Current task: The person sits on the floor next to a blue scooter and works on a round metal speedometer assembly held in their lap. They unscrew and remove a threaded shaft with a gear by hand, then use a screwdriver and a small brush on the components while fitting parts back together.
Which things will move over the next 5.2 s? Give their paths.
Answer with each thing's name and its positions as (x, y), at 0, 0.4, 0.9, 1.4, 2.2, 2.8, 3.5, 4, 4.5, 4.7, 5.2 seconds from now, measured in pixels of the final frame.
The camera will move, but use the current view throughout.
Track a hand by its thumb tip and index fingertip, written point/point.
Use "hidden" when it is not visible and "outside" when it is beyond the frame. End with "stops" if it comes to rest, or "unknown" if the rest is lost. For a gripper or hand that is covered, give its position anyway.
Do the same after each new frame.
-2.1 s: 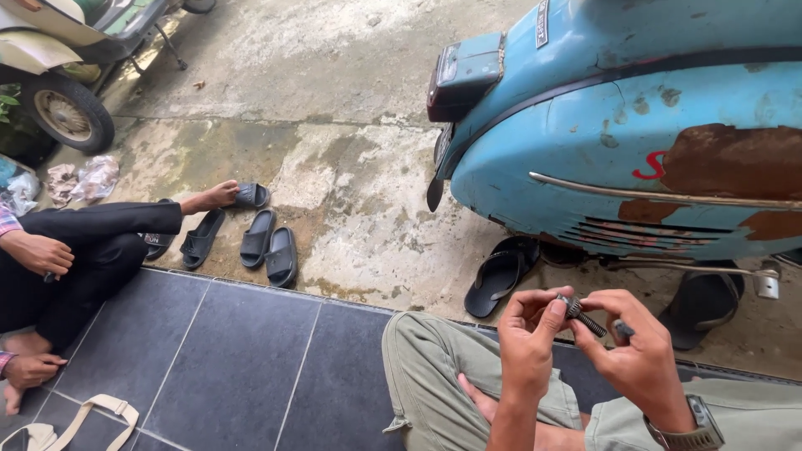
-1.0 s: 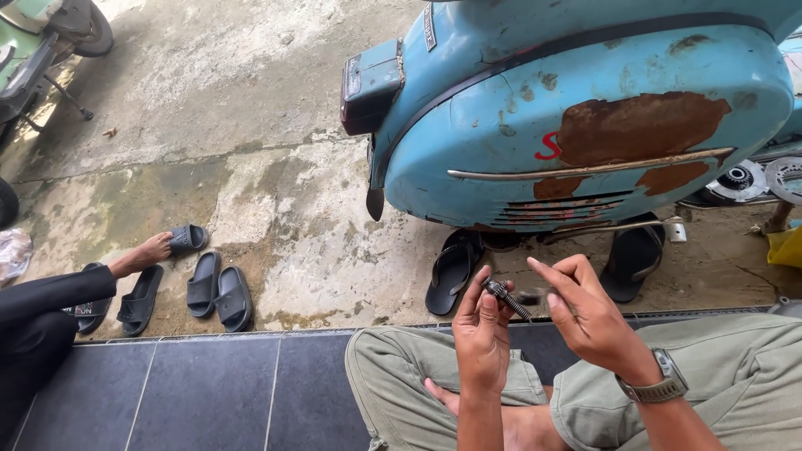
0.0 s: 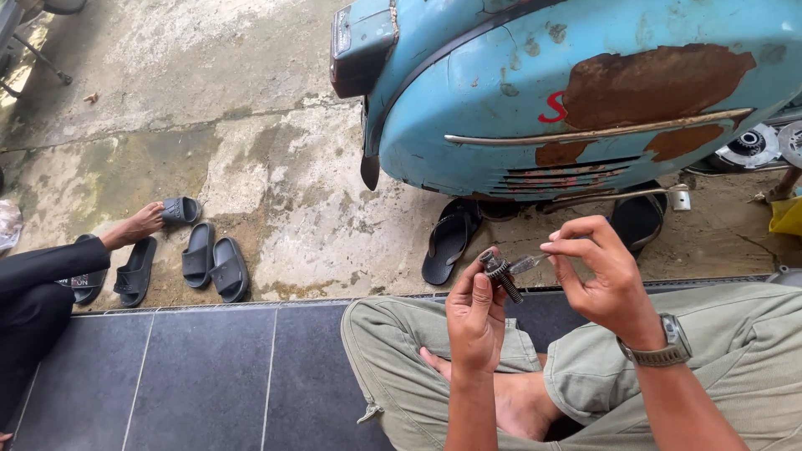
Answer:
small brush with blue handle: (541, 258) (537, 268) (548, 263) (547, 270) (544, 265) (534, 263) (522, 261) (522, 257) (519, 264) (527, 262) (526, 245)
left hand: (482, 279)/(490, 254) (482, 280)/(489, 254) (501, 286)/(498, 256) (506, 292)/(491, 261) (505, 294)/(489, 264) (495, 294)/(484, 265) (494, 284)/(493, 257) (505, 289)/(481, 250) (509, 291)/(487, 255) (511, 288)/(490, 251) (503, 288)/(487, 250)
right hand: (549, 264)/(543, 251) (548, 266)/(540, 253) (557, 268)/(547, 260) (555, 268)/(547, 263) (553, 263)/(548, 250) (538, 257)/(533, 251) (530, 261)/(525, 255) (530, 267)/(528, 252) (530, 272)/(525, 257) (534, 271)/(532, 253) (534, 268)/(533, 250)

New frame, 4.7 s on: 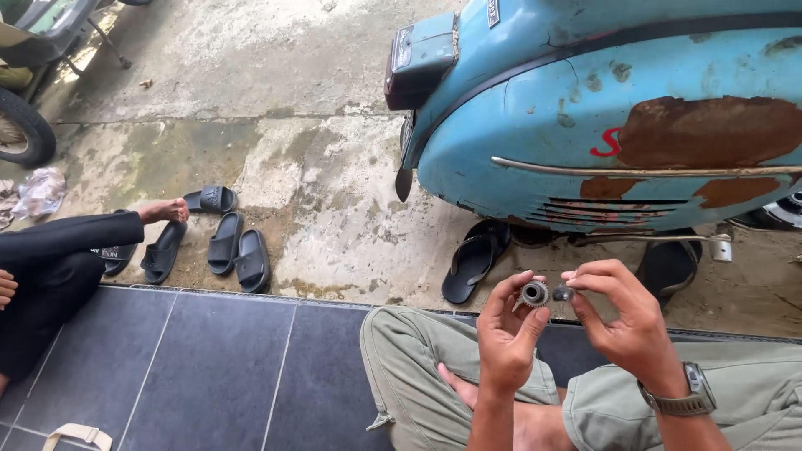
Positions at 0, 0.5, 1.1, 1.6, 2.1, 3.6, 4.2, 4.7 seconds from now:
small brush with blue handle: (565, 293) (566, 276) (566, 286) (566, 294) (579, 289) (579, 294) (575, 294) (572, 294)
left hand: (546, 317)/(529, 277) (539, 316)/(527, 276) (553, 320)/(534, 282) (556, 322)/(538, 284) (554, 316)/(540, 280) (552, 313)/(535, 280) (557, 316)/(548, 278) (559, 320)/(543, 282)

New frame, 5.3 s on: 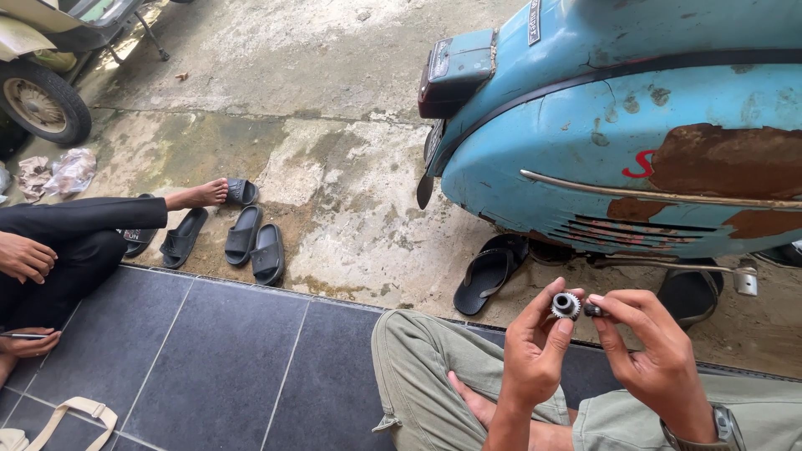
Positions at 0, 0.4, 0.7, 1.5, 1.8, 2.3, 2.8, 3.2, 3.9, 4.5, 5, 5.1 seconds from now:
metal shaft with gear: (565, 306) (565, 308) (564, 308) (566, 312) (563, 313) (547, 304) (550, 308) (545, 307) (389, 275) (574, 306) (569, 311) (566, 312)
small brush with blue handle: (594, 309) (589, 306) (593, 311) (596, 298) (591, 298) (578, 297) (572, 303) (583, 305) (586, 295) (600, 305) stops
left hand: (571, 327)/(564, 283) (577, 329)/(563, 284) (574, 328)/(560, 282) (567, 326)/(555, 295) (568, 328)/(556, 296) (560, 325)/(549, 288) (563, 328)/(555, 288) (554, 324)/(548, 288) (407, 292)/(368, 261) (581, 333)/(567, 296) (577, 331)/(563, 296) (574, 332)/(561, 297)
right hand: (596, 327)/(596, 299) (596, 323)/(593, 298) (599, 322)/(598, 297) (599, 308)/(593, 293) (600, 316)/(595, 296) (581, 319)/(574, 290) (575, 325)/(572, 299) (584, 324)/(579, 298) (584, 310)/(587, 284) (607, 323)/(605, 296) (598, 326)/(600, 301) (599, 325)/(594, 300)

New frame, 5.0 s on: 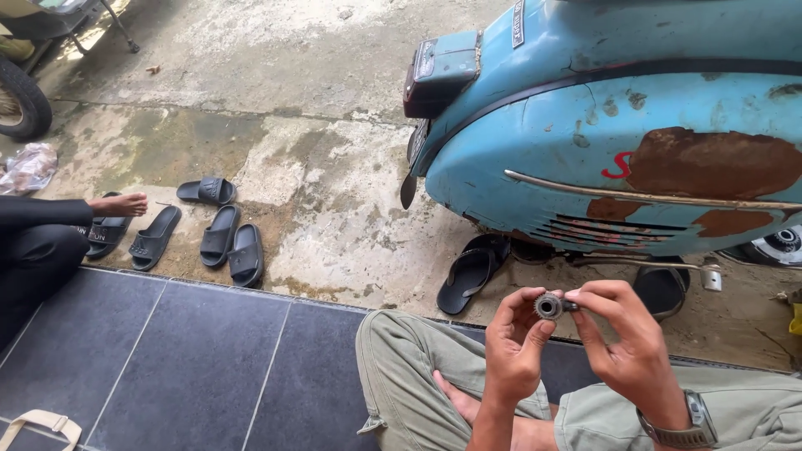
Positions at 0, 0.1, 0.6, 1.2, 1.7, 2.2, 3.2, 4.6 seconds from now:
metal shaft with gear: (548, 306) (545, 306) (550, 308) (547, 306) (541, 304) (544, 307) (557, 327) (554, 319)
small brush with blue handle: (570, 304) (571, 300) (570, 303) (567, 303) (563, 304) (565, 303) (604, 320) (596, 324)
left hand: (555, 325)/(542, 291) (553, 326)/(540, 292) (555, 328)/(544, 293) (557, 328)/(546, 287) (548, 326)/(540, 292) (551, 328)/(541, 293) (554, 330)/(562, 303) (553, 328)/(554, 312)
right hand: (575, 320)/(577, 295) (576, 319)/(571, 295) (575, 322)/(570, 297) (571, 318)/(568, 294) (567, 323)/(563, 298) (570, 322)/(566, 295) (571, 324)/(567, 299) (566, 321)/(573, 316)

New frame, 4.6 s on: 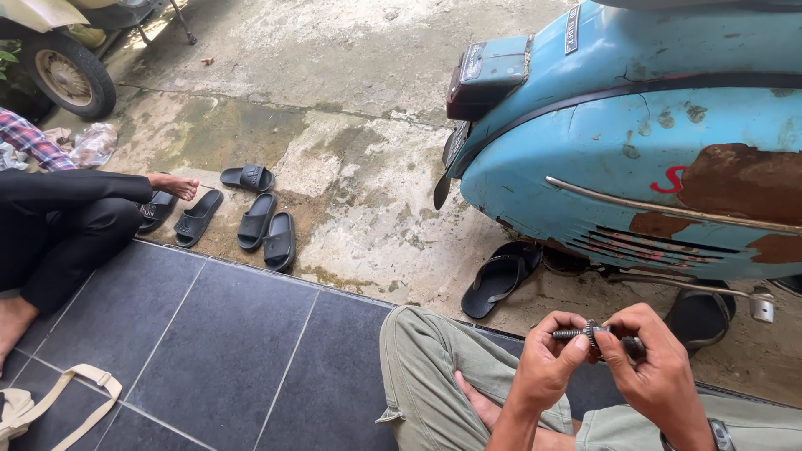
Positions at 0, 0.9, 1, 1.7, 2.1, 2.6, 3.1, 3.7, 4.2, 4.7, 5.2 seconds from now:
metal shaft with gear: (586, 335) (591, 339) (589, 341) (593, 340) (586, 322) (598, 329) (585, 322) (579, 327) (579, 327) (575, 323) (574, 324)
small brush with blue handle: (632, 345) (636, 343) (634, 346) (637, 343) (641, 324) (620, 325) (616, 325) (605, 322) stops
left hand: (585, 344)/(586, 328) (591, 349)/(590, 332) (586, 343)/(589, 336) (595, 356)/(593, 317) (587, 343)/(588, 310) (596, 347)/(598, 315) (594, 341)/(591, 304) (589, 347)/(581, 310) (583, 348)/(581, 309) (581, 344)/(576, 300) (583, 341)/(578, 306)
right hand: (599, 339)/(607, 333) (605, 337)/(612, 343) (601, 339)/(609, 340) (601, 340)/(615, 338) (649, 336)/(655, 326) (623, 343)/(626, 322) (618, 344)/(620, 324) (612, 340)/(614, 322) (606, 340)/(611, 322) (610, 338)/(612, 321) (606, 338)/(606, 316)

